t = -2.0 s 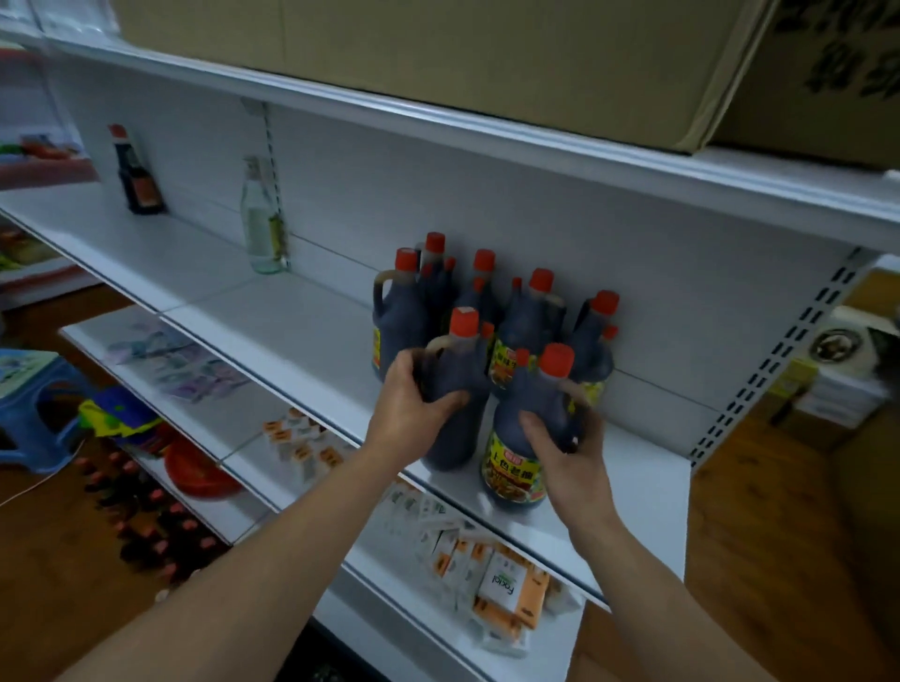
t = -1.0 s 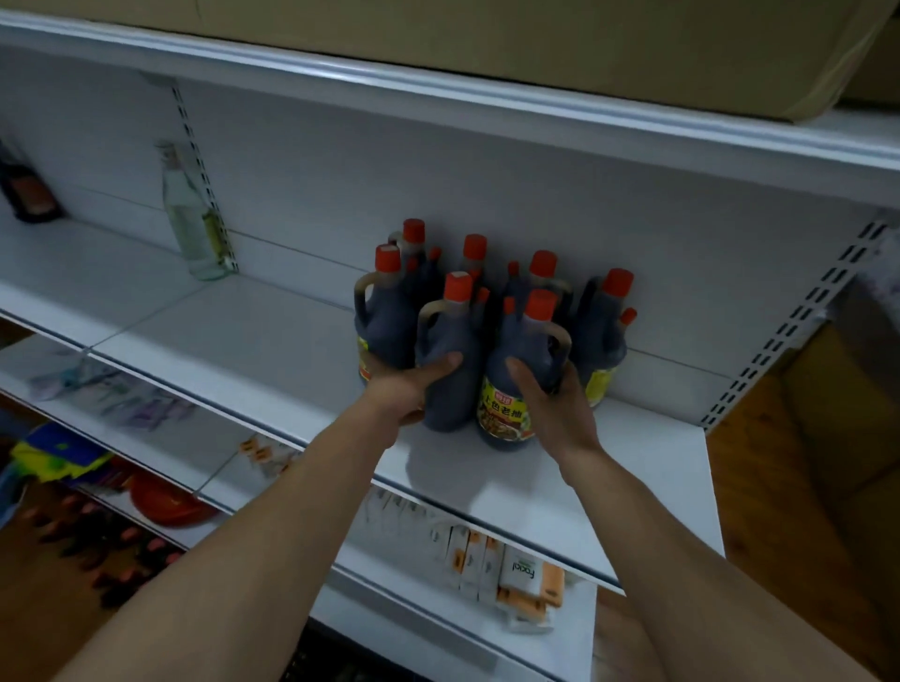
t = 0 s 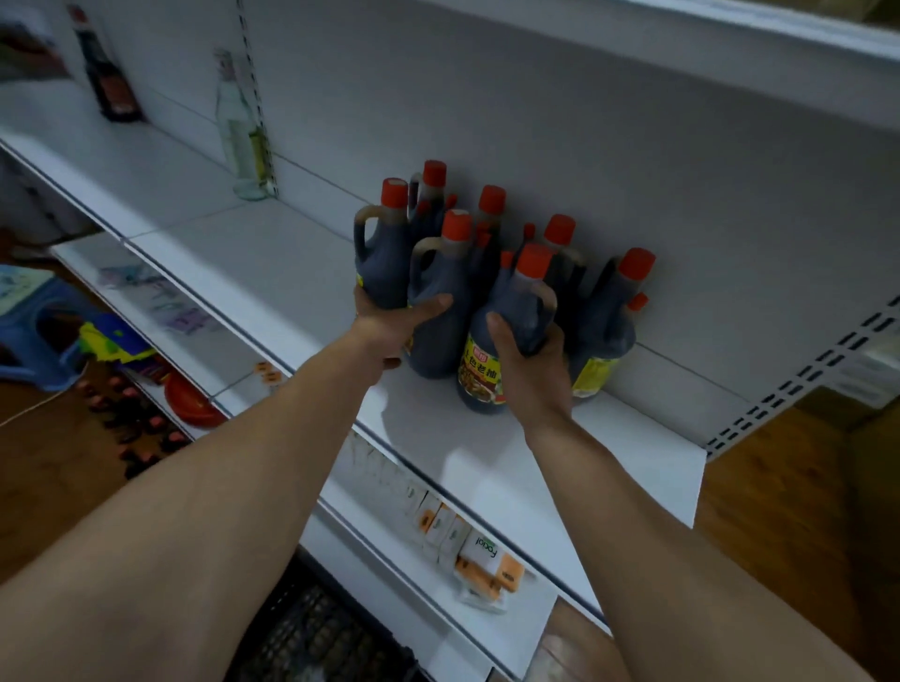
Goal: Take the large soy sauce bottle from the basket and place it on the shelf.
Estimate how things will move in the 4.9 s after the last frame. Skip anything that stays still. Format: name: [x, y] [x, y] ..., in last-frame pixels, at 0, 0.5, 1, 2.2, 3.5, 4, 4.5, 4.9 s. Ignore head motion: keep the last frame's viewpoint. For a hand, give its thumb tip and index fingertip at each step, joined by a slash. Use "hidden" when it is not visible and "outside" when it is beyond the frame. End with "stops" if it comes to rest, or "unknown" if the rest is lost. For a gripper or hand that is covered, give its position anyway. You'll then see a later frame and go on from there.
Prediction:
large soy sauce jug with red cap: hidden outside outside outside outside [580, 580] [623, 449] [604, 421]
left hand: [452, 293]/[399, 284] [391, 403]/[381, 415] outside outside outside [554, 449]/[551, 444] [583, 358]/[578, 361] [549, 361]/[532, 304]
right hand: [492, 317]/[538, 318] [504, 376]/[517, 385] [438, 659]/[441, 628] outside outside [662, 493]/[645, 479] [660, 390]/[671, 398] [586, 431]/[607, 392]

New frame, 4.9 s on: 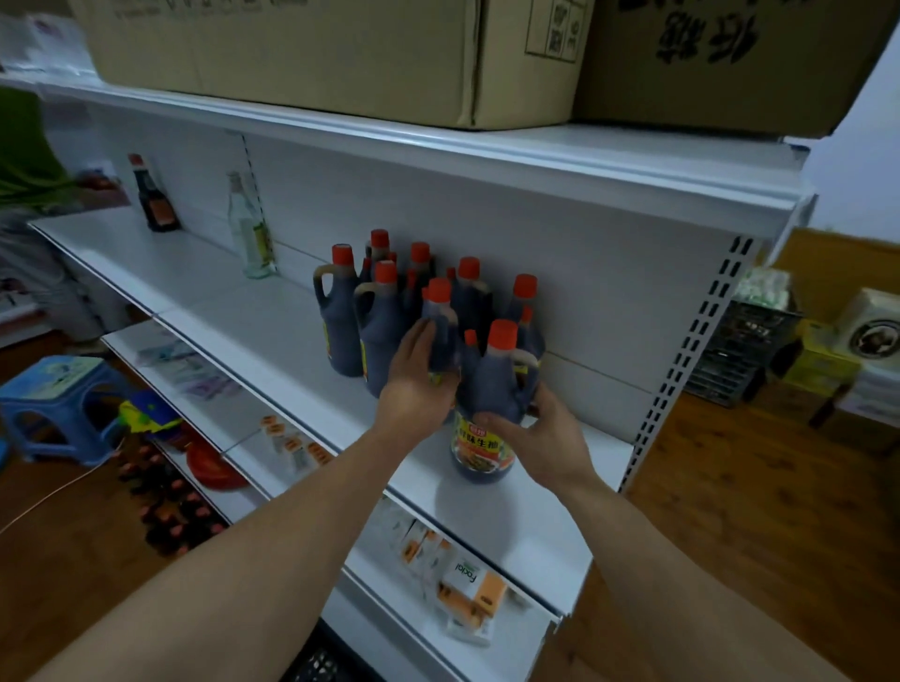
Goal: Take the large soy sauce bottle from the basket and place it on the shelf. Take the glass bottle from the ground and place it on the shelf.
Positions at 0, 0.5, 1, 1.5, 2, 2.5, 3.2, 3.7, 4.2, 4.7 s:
large soy sauce jug with red cap: [491, 404] [492, 380] [489, 380] [485, 387] stops
clear glass bottle with yellow label: [181, 591] [181, 591] [181, 591] [181, 591] [181, 591] [181, 591] [181, 591] [184, 590] [149, 567] [92, 435]
clear glass bottle with yellow label: [201, 601] [201, 601] [201, 601] [201, 601] [201, 601] [201, 601] [201, 601] [201, 598] [170, 580] [110, 463]
left hand: [452, 364]/[438, 322] [429, 396]/[438, 347] [452, 394]/[440, 350] [385, 407]/[385, 365] [56, 597]/[66, 577] outside [133, 561]/[140, 560] [173, 583]/[190, 572] [131, 562]/[151, 554] [76, 424]/[94, 421]
right hand: [478, 414]/[505, 386] [471, 387]/[503, 372] [473, 389]/[510, 371] [463, 416]/[491, 445] [92, 516]/[141, 510] [52, 532]/[80, 534] [149, 544]/[171, 552] [182, 581]/[203, 575] [158, 561]/[165, 559] [89, 436]/[97, 436]

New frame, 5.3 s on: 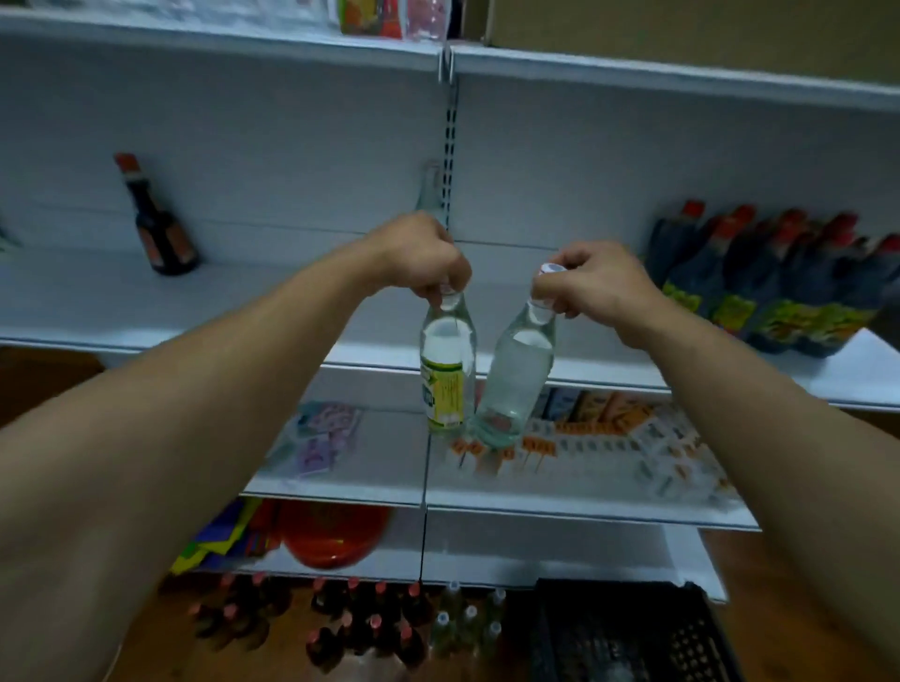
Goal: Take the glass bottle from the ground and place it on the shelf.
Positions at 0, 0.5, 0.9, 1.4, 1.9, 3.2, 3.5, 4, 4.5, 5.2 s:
clear glass bottle with yellow label: [447, 363] [483, 287] [497, 271] [487, 263] [467, 243] [464, 225] [489, 205] stops
clear glass bottle with yellow label: [516, 368] [533, 296] [533, 283] [529, 270] [513, 255] [497, 236] [502, 227] stops
left hand: [459, 280]/[452, 286] [491, 222]/[493, 232] [508, 220]/[506, 211] [502, 250]/[487, 226] [479, 234]/[422, 194] [462, 218]/[403, 209] [469, 262]/[465, 274] [490, 450]/[468, 464] [484, 582]/[471, 594] [476, 615]/[473, 598]
right hand: [535, 292]/[536, 288] [540, 235]/[543, 233] [529, 242]/[534, 236] [524, 244]/[532, 232] [507, 230]/[517, 219] [494, 213]/[523, 211] [499, 243]/[519, 243] [501, 355]/[506, 361] [500, 529]/[505, 527] [490, 617]/[494, 614]

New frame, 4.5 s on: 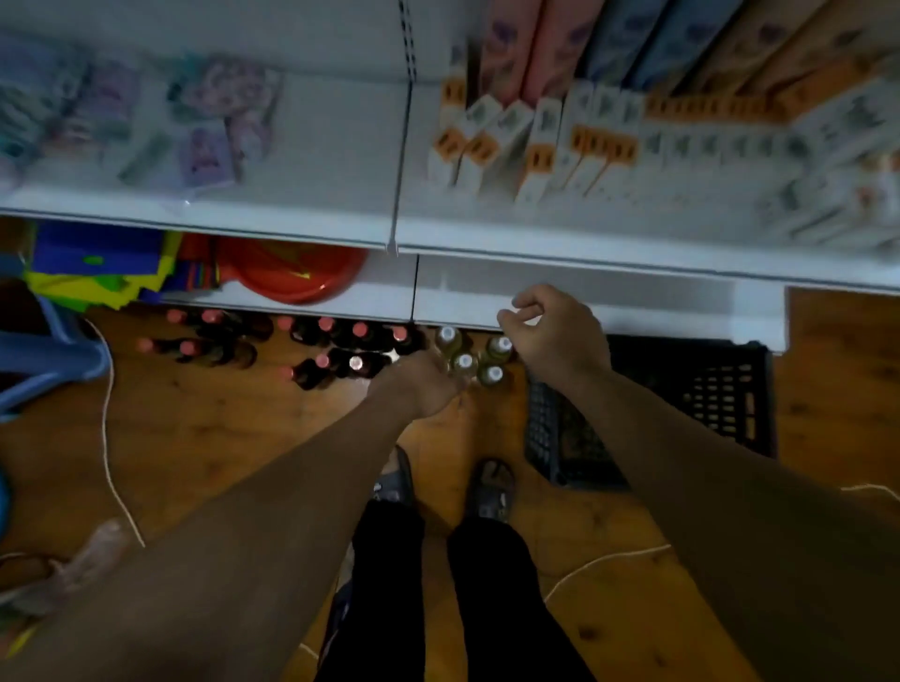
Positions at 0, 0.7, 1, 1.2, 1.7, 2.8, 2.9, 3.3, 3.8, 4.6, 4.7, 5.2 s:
clear glass bottle with yellow label: [491, 375] [486, 372] [487, 372] [490, 378] [511, 393] hidden hidden hidden hidden hidden hidden hidden
left hand: [472, 373]/[452, 380] [472, 367]/[471, 348] [462, 364]/[469, 352] [468, 370]/[470, 360] [486, 378]/[482, 364] unknown
right hand: [504, 307]/[515, 300] [488, 371]/[494, 366] [489, 372]/[493, 369] [494, 377]/[497, 375] [522, 390]/[521, 398] unknown

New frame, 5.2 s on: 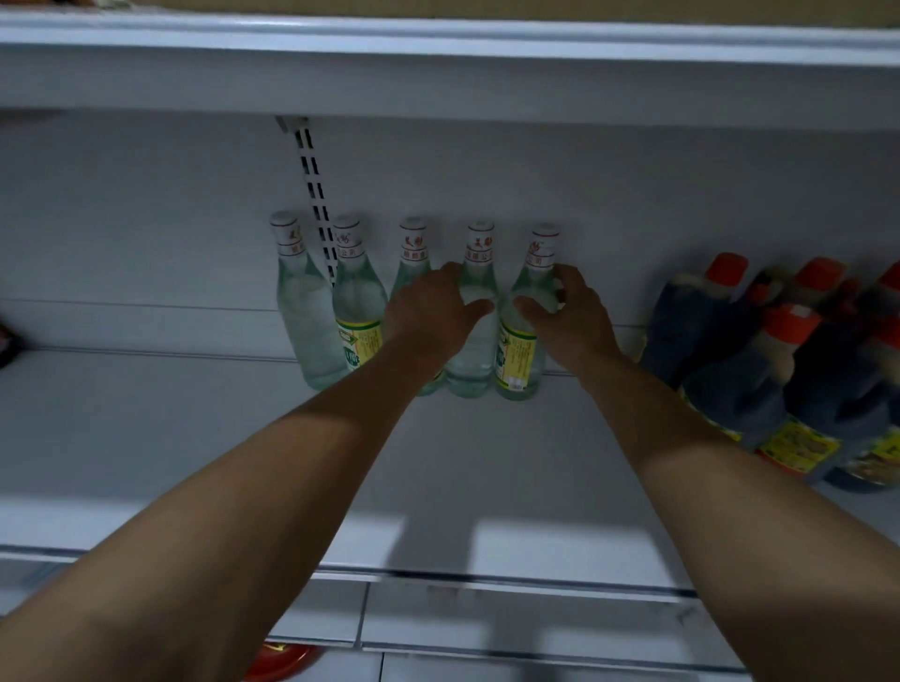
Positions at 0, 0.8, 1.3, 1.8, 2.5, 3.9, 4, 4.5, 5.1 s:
clear glass bottle with yellow label: [474, 318] [459, 299] stops
clear glass bottle with yellow label: [526, 321] [525, 325] [498, 316] stops
left hand: [490, 295]/[458, 272] [469, 313]/[448, 295] [440, 578]/[398, 595] outside outside outside outside outside [196, 590]/[211, 577]
right hand: [517, 296]/[542, 270] [518, 307]/[563, 289] [466, 458]/[492, 465] outside outside outside outside outside [323, 570]/[331, 563]

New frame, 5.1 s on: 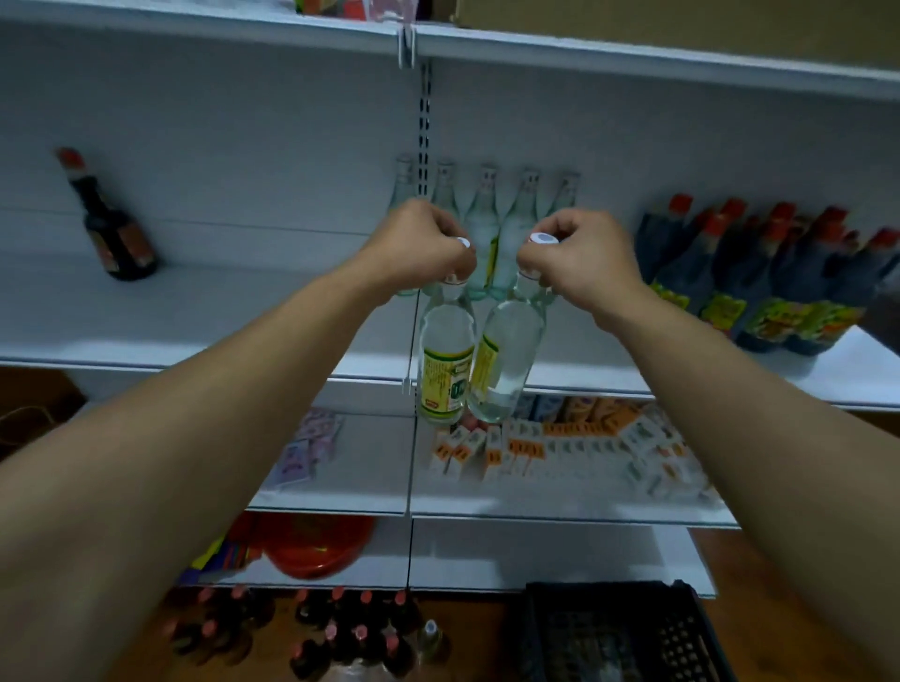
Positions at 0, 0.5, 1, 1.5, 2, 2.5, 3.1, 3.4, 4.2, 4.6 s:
clear glass bottle with yellow label: [447, 345] [460, 284] [448, 276] [396, 247] [402, 239] [402, 238] [400, 239] [398, 244] hidden hidden
clear glass bottle with yellow label: [508, 345] [507, 280] [493, 271] [455, 251] [438, 241] [440, 241] [438, 243] [436, 246] hidden hidden
left hand: [465, 270]/[467, 269] [465, 228]/[470, 210] [462, 258]/[449, 240] [410, 228]/[404, 217] [417, 225]/[413, 214] [417, 225]/[409, 212] [407, 277]/[382, 251] [405, 308]/[390, 301] [396, 606]/[380, 602] [386, 647]/[375, 625]
right hand: [521, 257]/[525, 253] [504, 223]/[505, 220] [476, 255]/[492, 248] [441, 237]/[465, 231] [423, 220]/[450, 233] [425, 225]/[450, 228] [435, 244]/[466, 233] [430, 280]/[453, 264] [424, 541]/[427, 528] [420, 618]/[424, 612]

